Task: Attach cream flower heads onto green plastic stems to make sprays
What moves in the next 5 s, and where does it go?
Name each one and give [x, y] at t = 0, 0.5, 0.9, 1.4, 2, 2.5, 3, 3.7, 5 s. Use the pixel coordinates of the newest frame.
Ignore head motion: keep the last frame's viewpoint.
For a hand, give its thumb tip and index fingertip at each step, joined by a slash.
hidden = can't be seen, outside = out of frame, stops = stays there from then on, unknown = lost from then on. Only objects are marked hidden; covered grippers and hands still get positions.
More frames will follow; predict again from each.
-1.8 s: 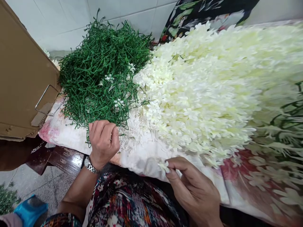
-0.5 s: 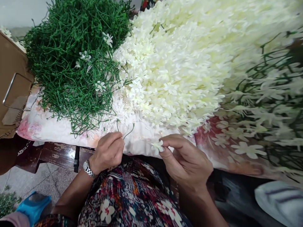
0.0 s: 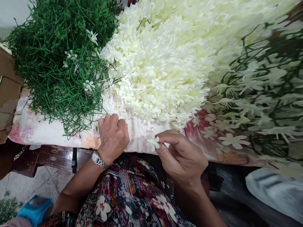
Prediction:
green forked plastic stem: [118, 133] [123, 132] [131, 140] [136, 142] [136, 144] [133, 142] [133, 141] [134, 142] [128, 142]
cream flower head: [153, 143] [144, 148] [140, 150] [141, 147] [139, 144] [135, 144] [135, 143] [137, 143] [130, 145]
left hand: [125, 125]/[122, 130] [123, 147]/[129, 147] [127, 150]/[136, 150] [133, 147]/[137, 148] [133, 143]/[136, 146] [131, 142]/[133, 145] [130, 141]/[133, 145] [131, 143]/[135, 145] [128, 145]/[131, 149]
right hand: [156, 144]/[156, 144] [150, 150]/[149, 151] [148, 154]/[145, 156] [148, 150]/[143, 151] [143, 145]/[142, 146] [139, 144]/[138, 144] [138, 143]/[136, 142] [141, 145]/[139, 144] [139, 149]/[133, 147]

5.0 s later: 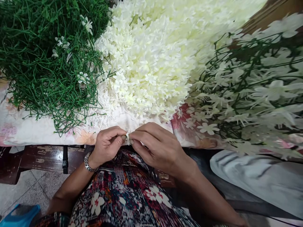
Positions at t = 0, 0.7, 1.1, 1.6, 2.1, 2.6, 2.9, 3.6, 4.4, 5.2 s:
green forked plastic stem: [125, 135] [124, 132] [126, 129] [119, 142] [127, 133] [132, 133] [134, 138] [134, 139] hidden [130, 133]
cream flower head: [127, 137] [126, 132] [116, 126] [108, 146] [117, 135] [120, 136] [122, 145] [127, 145] [128, 138] [119, 133]
cream flower head: hidden hidden hidden hidden hidden [149, 135] [144, 140] [138, 136] [135, 134] [135, 136]
left hand: [125, 138]/[128, 141] [124, 135]/[128, 139] [115, 129]/[115, 128] [126, 145]/[126, 139] [129, 133]/[130, 133] [133, 134]/[134, 134] [131, 140]/[134, 139] [128, 141]/[136, 138] [124, 139]/[133, 135] [132, 136]/[132, 136]
right hand: [136, 140]/[131, 139] [133, 137]/[129, 137] [138, 138]/[139, 124] [129, 152]/[122, 147] [157, 125]/[152, 122] [155, 136]/[152, 134] [150, 142]/[147, 140] [144, 139]/[140, 140] [140, 134]/[135, 137] [142, 141]/[138, 137]

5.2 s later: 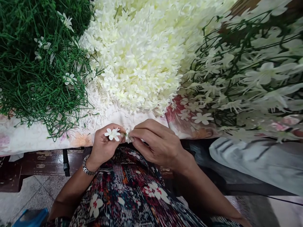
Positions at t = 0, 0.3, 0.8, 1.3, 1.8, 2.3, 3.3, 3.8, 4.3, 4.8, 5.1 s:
cream flower head: [112, 134] [113, 134] [119, 136] [121, 139] [115, 136] [114, 135] hidden hidden hidden hidden hidden
left hand: [124, 135]/[125, 135] [124, 136]/[125, 137] [120, 138]/[126, 137] [119, 140]/[126, 136] [120, 136]/[124, 135] [126, 139]/[125, 139] [129, 143]/[126, 114] [114, 134]/[119, 128] [122, 128]/[129, 122] [125, 124]/[133, 118] [153, 119]/[163, 110]

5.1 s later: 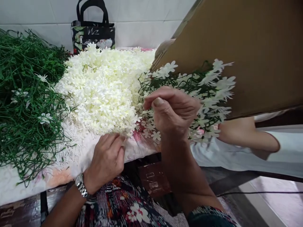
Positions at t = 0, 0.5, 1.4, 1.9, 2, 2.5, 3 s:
bunch of finished flower sprays: [192, 101] [192, 101] [187, 94] [185, 96] [184, 95] [172, 84] [167, 85]
left hand: [121, 147]/[126, 139] [143, 128]/[141, 131] [170, 113]/[169, 114] [163, 117]/[164, 115] [161, 118]/[162, 117] [165, 101]/[164, 100] [169, 107]/[171, 104]
right hand: [156, 102]/[149, 103] [258, 151]/[228, 132] [176, 133]/[174, 124] [193, 127]/[216, 107] [180, 119]/[209, 92] [177, 71]/[178, 56] [175, 73]/[169, 58]

